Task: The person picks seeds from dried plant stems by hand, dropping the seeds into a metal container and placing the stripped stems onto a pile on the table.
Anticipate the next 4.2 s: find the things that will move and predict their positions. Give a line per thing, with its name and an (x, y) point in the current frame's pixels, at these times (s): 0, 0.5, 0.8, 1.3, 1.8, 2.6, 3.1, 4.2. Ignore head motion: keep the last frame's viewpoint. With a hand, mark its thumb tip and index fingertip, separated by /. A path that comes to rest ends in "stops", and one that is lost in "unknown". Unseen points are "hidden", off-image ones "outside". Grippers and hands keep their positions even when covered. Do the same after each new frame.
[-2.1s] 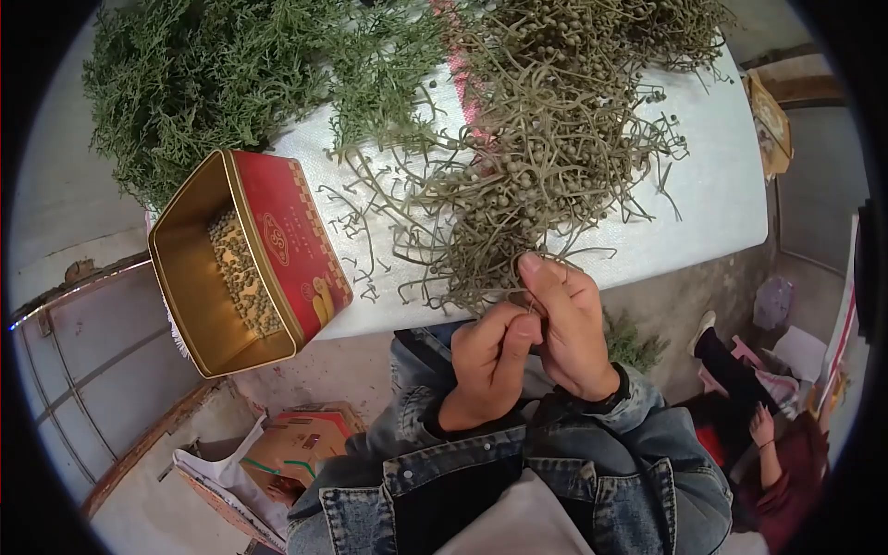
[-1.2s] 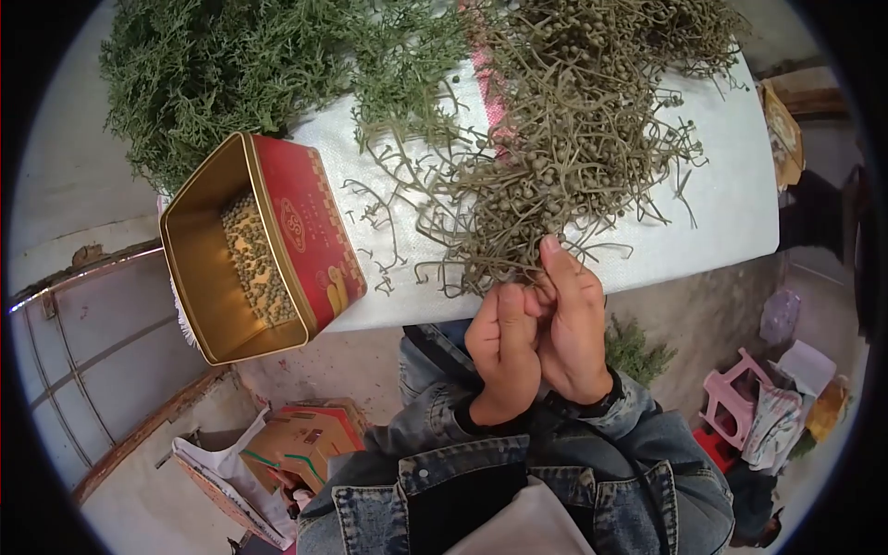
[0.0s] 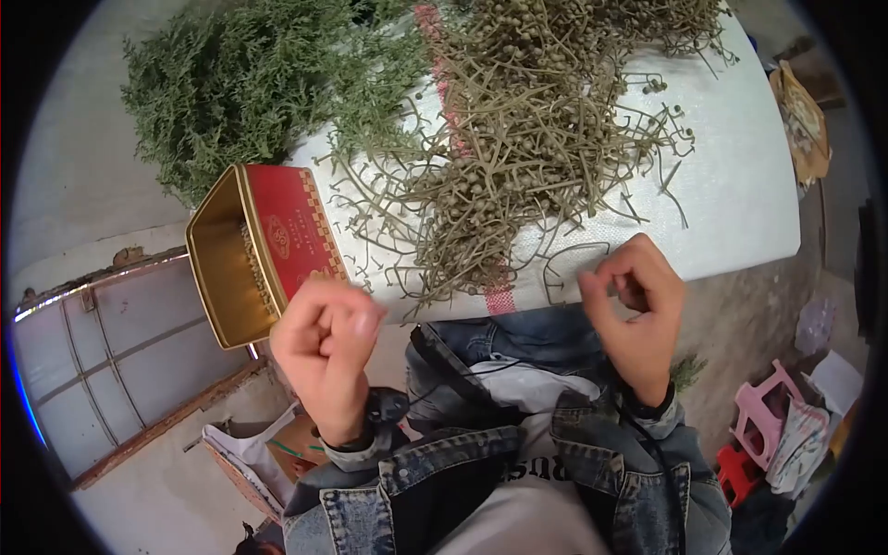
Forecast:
left hand: (362, 311)/(368, 310) (453, 199)/(463, 173) (452, 207)/(465, 180) (436, 185)/(444, 150) (457, 182)/(441, 172) (452, 176)/(461, 200) (463, 185)/(474, 227) (493, 226)/(478, 273)
right hand: (591, 281)/(610, 290) (546, 303)/(576, 300) (517, 287)/(538, 268) (460, 194)/(481, 173) (467, 202)/(482, 183) (464, 219)/(485, 207) (463, 239)/(474, 231) (469, 259)/(485, 263)

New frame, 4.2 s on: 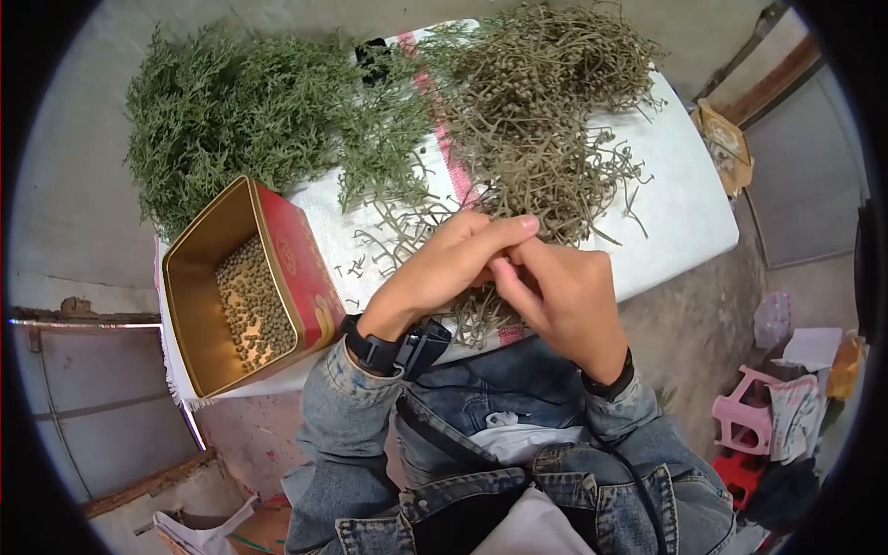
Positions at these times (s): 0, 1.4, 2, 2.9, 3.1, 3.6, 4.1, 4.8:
left hand: (532, 224)/(517, 272) (504, 358)/(468, 390) (457, 418)/(448, 434) (447, 376)/(458, 408) (457, 377)/(457, 396) (451, 377)/(446, 406) (444, 378)/(468, 396) (441, 368)/(445, 406)
right hand: (506, 262)/(521, 262) (518, 390)/(526, 373) (465, 429)/(483, 418) (462, 388)/(472, 391) (469, 390)/(474, 381) (473, 391)/(469, 370) (485, 381)/(476, 361) (461, 382)/(475, 384)

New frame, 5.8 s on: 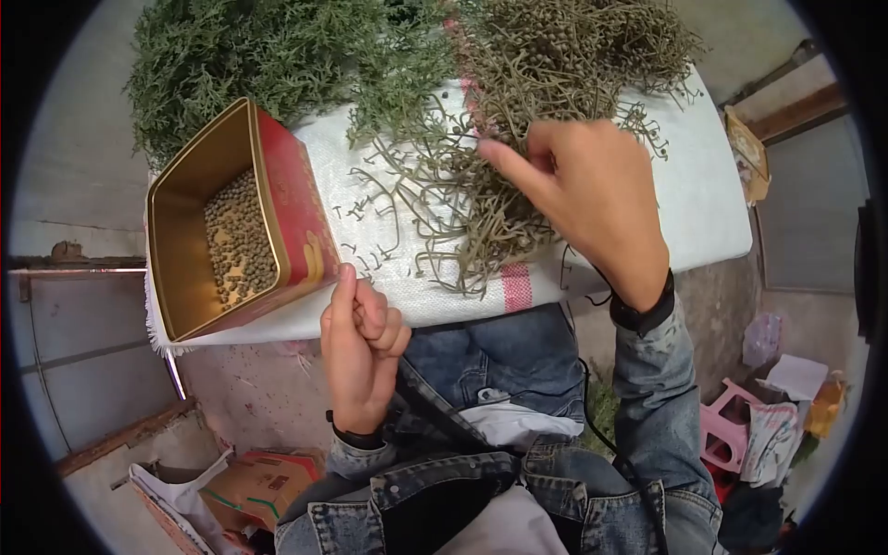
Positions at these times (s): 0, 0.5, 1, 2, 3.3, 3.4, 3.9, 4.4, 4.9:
thin dried stem: hidden (560, 244) (577, 234) (562, 236) hidden hidden hidden hidden hidden
left hand: (353, 271)/(366, 317) (588, 326)/(591, 337) (570, 233)/(572, 261) (571, 269)/(560, 290) (539, 309)/(538, 351) (532, 311)/(529, 353) (502, 329)/(486, 357) (402, 328)/(412, 355) (421, 337)/(420, 349)
right hand: (523, 136)/(570, 162) (565, 224)/(564, 241) (579, 257)/(585, 272) (575, 240)/(574, 275) (534, 339)/(568, 336) (532, 347)/(568, 340) (499, 359)/(535, 363) (452, 352)/(466, 327) (445, 346)/(443, 330)

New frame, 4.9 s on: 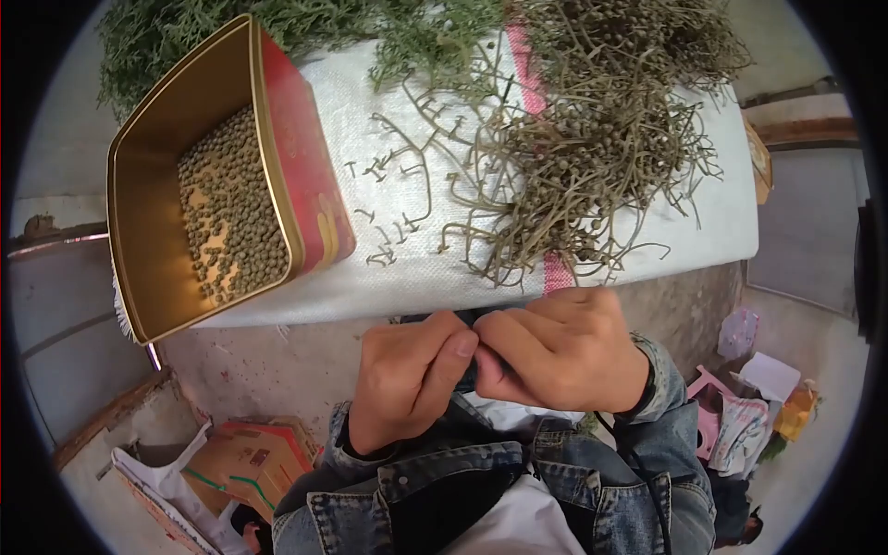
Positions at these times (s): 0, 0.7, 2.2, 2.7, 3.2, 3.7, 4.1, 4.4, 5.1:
dried stem sprig with seeds: hidden hidden hidden (602, 257) (609, 271) (605, 277) (626, 273) (630, 276) (604, 264)
left hand: (469, 337)/(463, 349) (469, 475)/(456, 467) (581, 291)/(578, 270) (599, 273)/(578, 284) (600, 272)/(594, 310) (595, 278)/(578, 312) (604, 276)/(586, 323) (629, 282)/(614, 316) (604, 302)/(587, 300)
right hand: (494, 346)/(497, 329) (490, 456)/(524, 452) (592, 251)/(624, 250) (599, 301)/(619, 293) (593, 313)/(612, 316) (602, 315)/(618, 316) (623, 312)/(632, 312) (621, 306)/(639, 310) (592, 279)/(620, 298)

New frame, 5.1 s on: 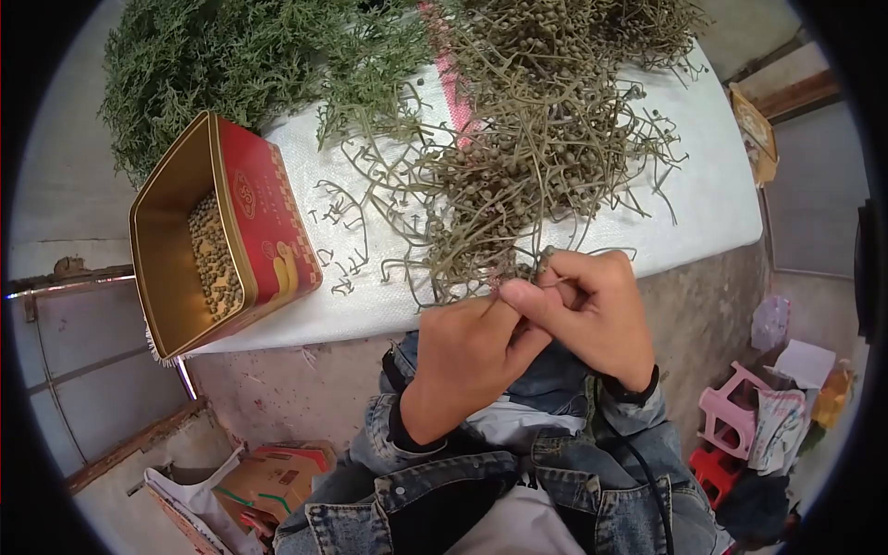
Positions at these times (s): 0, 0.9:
left hand: (539, 312)/(522, 312) (521, 321)/(481, 379)
right hand: (516, 291)/(557, 307) (535, 278)/(532, 317)

